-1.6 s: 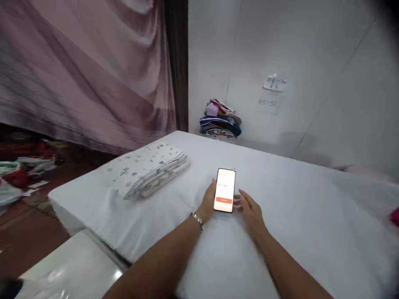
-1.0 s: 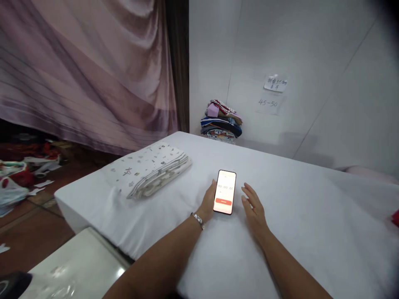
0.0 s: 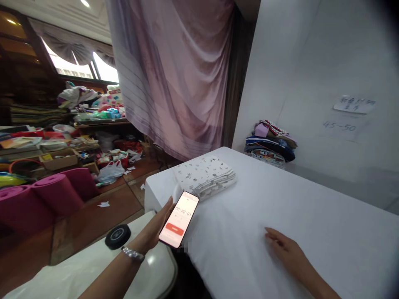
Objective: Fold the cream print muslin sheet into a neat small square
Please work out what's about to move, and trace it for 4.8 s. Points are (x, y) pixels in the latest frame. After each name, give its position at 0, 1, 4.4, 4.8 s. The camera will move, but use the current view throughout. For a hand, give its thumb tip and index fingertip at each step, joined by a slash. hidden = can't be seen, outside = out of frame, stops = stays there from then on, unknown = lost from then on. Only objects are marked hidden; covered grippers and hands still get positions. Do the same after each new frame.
smartphone with lit timer screen: (179, 219) (180, 225) (197, 217) (197, 217)
cream muslin sheet with small plant print: (204, 173) (204, 173) (206, 170) (229, 153)
left hand: (175, 199)/(186, 203) (179, 204)/(193, 211) (197, 182)/(199, 173) (232, 140)/(228, 140)
right hand: (268, 238)/(265, 230) (218, 170)/(219, 172) unknown

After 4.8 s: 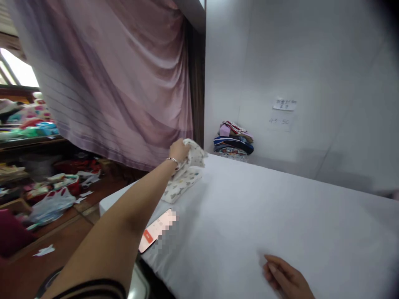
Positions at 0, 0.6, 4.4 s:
cream muslin sheet with small plant print: (190, 158) (292, 234) (276, 267)
left hand: (187, 146)/(185, 147) outside/(310, 286) unknown
right hand: (272, 263)/(265, 260) (325, 248)/(305, 242) outside

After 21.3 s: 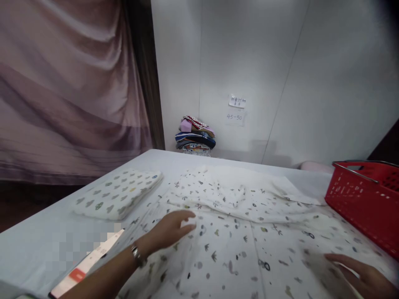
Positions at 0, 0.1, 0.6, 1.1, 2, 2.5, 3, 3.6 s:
cream muslin sheet with small plant print: (234, 237) (235, 237) (241, 228) (235, 222) (232, 221) (230, 218) (224, 245) (223, 251)
left hand: (194, 227)/(196, 217) (202, 207)/(202, 201) (228, 189)/(228, 184) (194, 169)/(193, 170) (246, 213)/(252, 219) (249, 227)/(251, 227) (247, 264)/(245, 255) (245, 271)/(248, 252)

